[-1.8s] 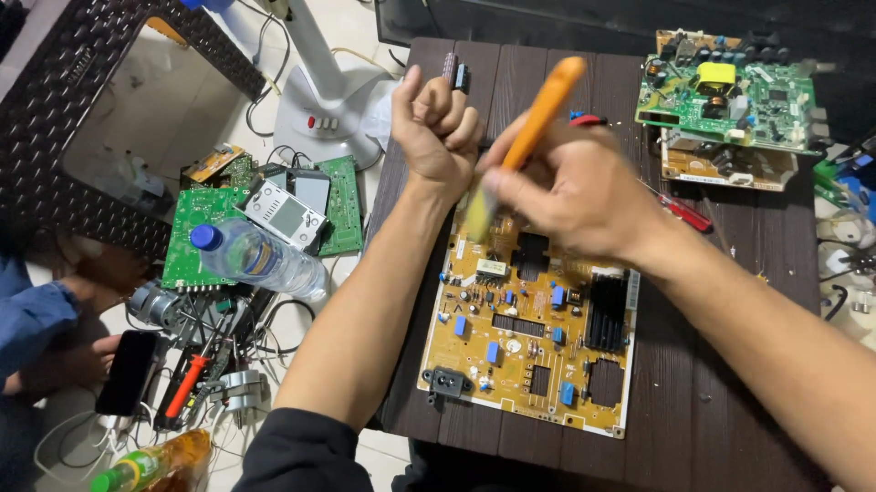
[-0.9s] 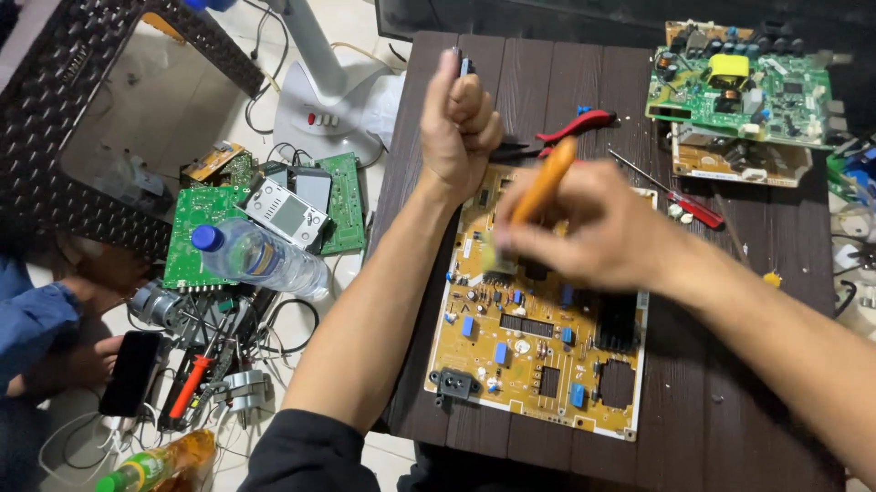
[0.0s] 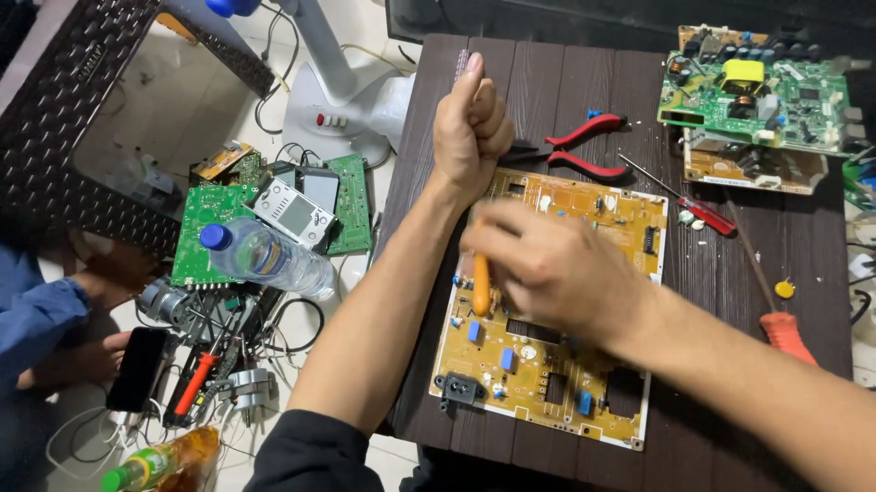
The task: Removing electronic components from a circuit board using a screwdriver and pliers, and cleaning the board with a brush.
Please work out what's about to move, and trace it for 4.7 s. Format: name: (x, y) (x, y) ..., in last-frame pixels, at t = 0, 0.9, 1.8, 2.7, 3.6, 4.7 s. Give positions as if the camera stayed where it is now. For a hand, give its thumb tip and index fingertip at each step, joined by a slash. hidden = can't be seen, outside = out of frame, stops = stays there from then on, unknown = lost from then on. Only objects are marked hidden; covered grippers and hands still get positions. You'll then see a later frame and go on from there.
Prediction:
orange-handled brush: (480, 273) (498, 370) (610, 266) (637, 279) (565, 269) (578, 260)
left hand: (478, 62)/(468, 123) (481, 65)/(469, 125) (551, 94)/(502, 139) (587, 157)/(557, 171) (587, 158)/(550, 175) (593, 152)/(548, 169)
right hand: (486, 262)/(474, 262) (475, 386)/(483, 369) (599, 264)/(583, 255) (626, 288)/(588, 278) (553, 271)/(546, 258) (562, 277)/(559, 261)

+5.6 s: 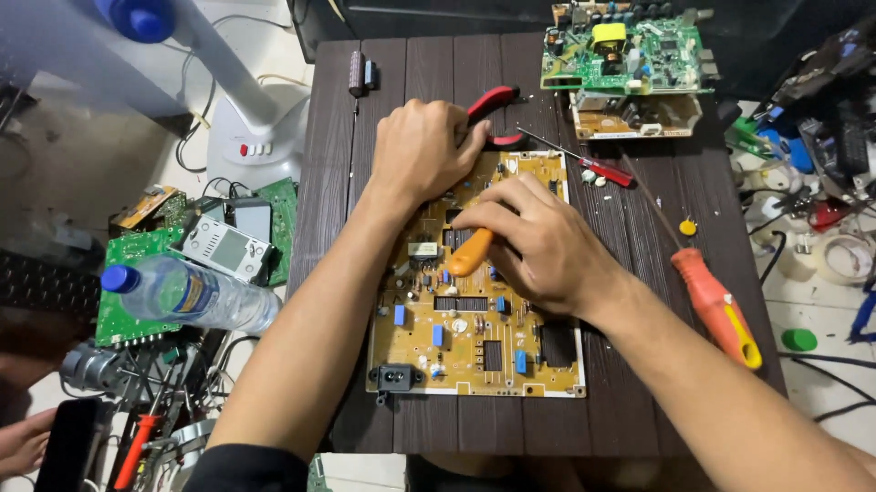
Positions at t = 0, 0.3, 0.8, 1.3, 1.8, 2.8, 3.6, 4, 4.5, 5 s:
orange-handled brush: (482, 241) (498, 242) (495, 251) (538, 239) (578, 170) (472, 225) (532, 236) (516, 250) (513, 255) (513, 261)
left hand: (486, 121)/(448, 150) (479, 131)/(451, 152) (477, 127)/(453, 146) (482, 126)/(454, 144) (483, 122)/(455, 147) (504, 194)/(456, 169) (506, 203)/(482, 178) (498, 197)/(492, 179) (500, 191)/(488, 173) (498, 190)/(489, 174)
right hand: (477, 238)/(461, 223) (474, 237)/(466, 221) (476, 239)/(471, 223) (499, 246)/(491, 227) (526, 190)/(521, 196) (489, 249)/(487, 221) (502, 244)/(499, 230) (489, 266)/(497, 245) (496, 268)/(496, 260) (488, 278)/(485, 253)

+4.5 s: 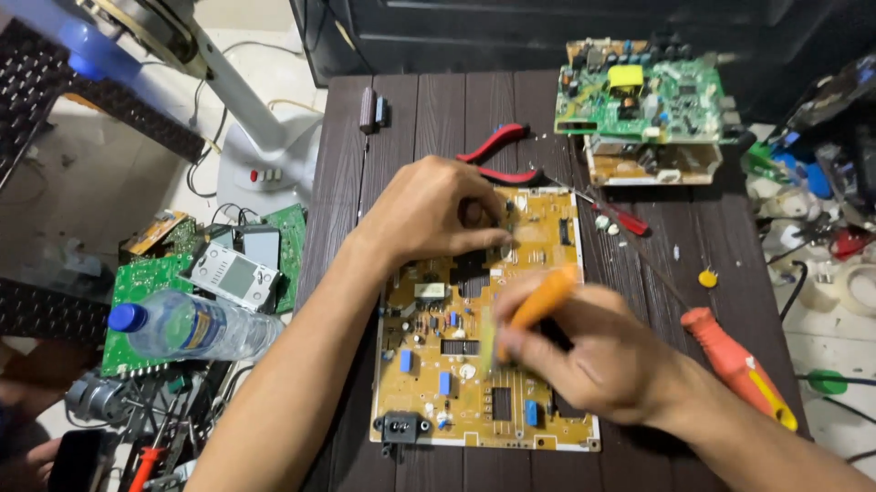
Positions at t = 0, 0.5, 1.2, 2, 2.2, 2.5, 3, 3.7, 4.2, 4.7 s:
orange-handled brush: (524, 316) (524, 323) (508, 342) (548, 278) (518, 328) (527, 316) (547, 299) (540, 322) (526, 338) (566, 312)
right hand: (506, 330)/(506, 320) (497, 340)/(494, 314) (492, 361)/(481, 333) (517, 286)/(513, 285) (496, 348)/(488, 339) (505, 327)/(494, 308) (507, 324)/(507, 294) (504, 331)/(503, 299) (497, 347)/(493, 315) (511, 303)/(511, 278)

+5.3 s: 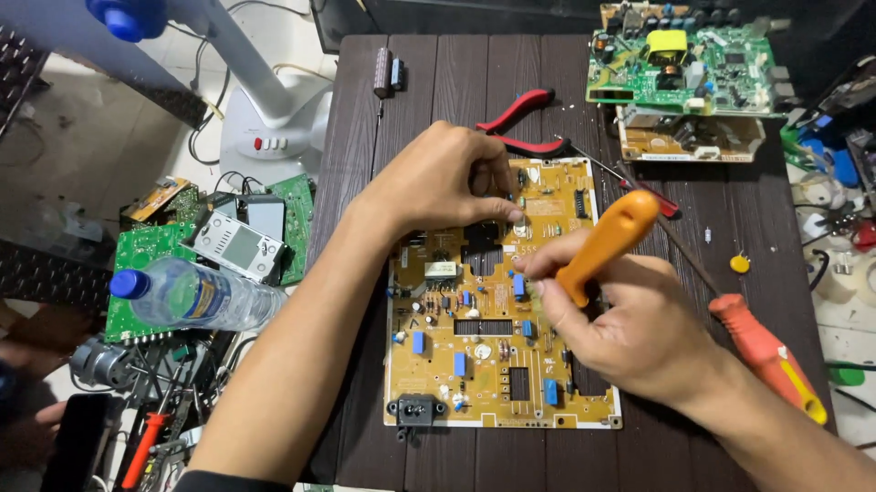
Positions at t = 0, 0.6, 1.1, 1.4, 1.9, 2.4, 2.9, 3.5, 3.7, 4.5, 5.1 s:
orange-handled brush: (586, 260) (598, 262) (716, 185) (728, 229) (675, 287) (703, 252) (673, 166) (675, 173) (672, 189) (649, 196) (632, 241)
large yellow-brown circuit board: (498, 294) (498, 294) (498, 294) (496, 294) (498, 290) (491, 317) (495, 310) stops
left hand: (524, 226)/(505, 198) (525, 226)/(505, 197) (529, 223)/(506, 195) (527, 189)/(507, 180) (534, 192)/(521, 169) (539, 250)/(520, 201) (541, 241)/(524, 195) (535, 210)/(524, 193) (537, 209)/(524, 193) (541, 212)/(528, 192) (493, 140)/(482, 106)
right hand: (547, 277)/(537, 267) (544, 283)/(537, 279) (630, 205)/(633, 201) (669, 256)/(673, 262) (618, 319)/(610, 301) (645, 273)/(628, 259) (620, 183)/(614, 188) (612, 202)/(611, 196) (615, 211)/(610, 205) (594, 227)/(586, 231) (593, 241)/(602, 244)

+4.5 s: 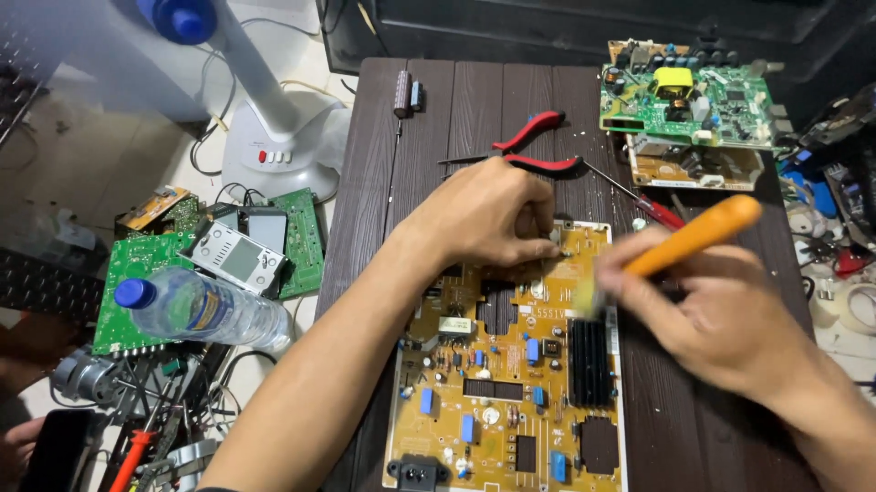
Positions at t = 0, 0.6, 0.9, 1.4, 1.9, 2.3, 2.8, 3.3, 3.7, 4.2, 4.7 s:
orange-handled brush: (662, 254) (645, 299) (602, 301) (565, 319) (568, 309) stops
red-handled needle-nose pliers: (505, 153) (506, 158) (505, 156) (502, 148) (604, 229) (613, 239) (588, 265) (593, 259) (606, 250) (625, 245) (624, 244)
large brown capacitor: (401, 92) (401, 92) (401, 92) (401, 92) (401, 92) (400, 93) (399, 96) (395, 68) (503, 125) (560, 184) (548, 180)
left hand: (551, 254)/(538, 234) (504, 178)/(494, 144) (516, 183)/(498, 144) (511, 159)/(499, 135) (591, 205)/(631, 193) (529, 141)/(524, 70) (406, 106)/(393, 75) (385, 102)/(388, 60) (483, 118)/(509, 120) (582, 183)/(573, 179) (590, 198)/(587, 162)
right hand: (607, 280)/(598, 281) (607, 295)/(614, 297) (601, 317)/(598, 301) (561, 335)/(573, 306) (618, 269)/(673, 218) (620, 273)/(665, 243) (611, 287)/(632, 246) (617, 281)/(638, 238) (617, 271)/(645, 235) (634, 273)/(668, 233) (637, 273)/(662, 233)

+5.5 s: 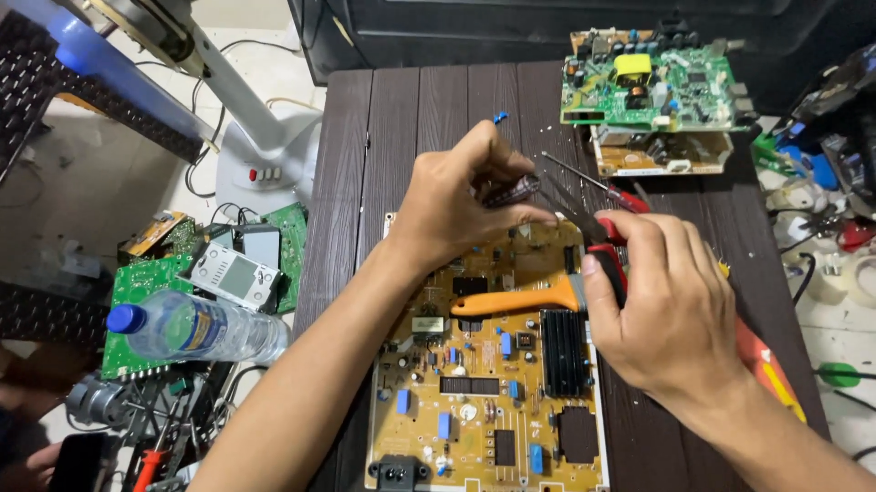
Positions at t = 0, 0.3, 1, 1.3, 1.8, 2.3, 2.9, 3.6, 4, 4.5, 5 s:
left hand: (549, 234)/(508, 177) (554, 235)/(509, 181) (553, 235)/(509, 184) (553, 236)/(508, 183) (553, 238)/(507, 183) (551, 220)/(529, 170) (547, 197)/(533, 168) (546, 193)/(543, 167) (547, 194)/(549, 161) (545, 196)/(550, 165) (538, 191)/(554, 174)

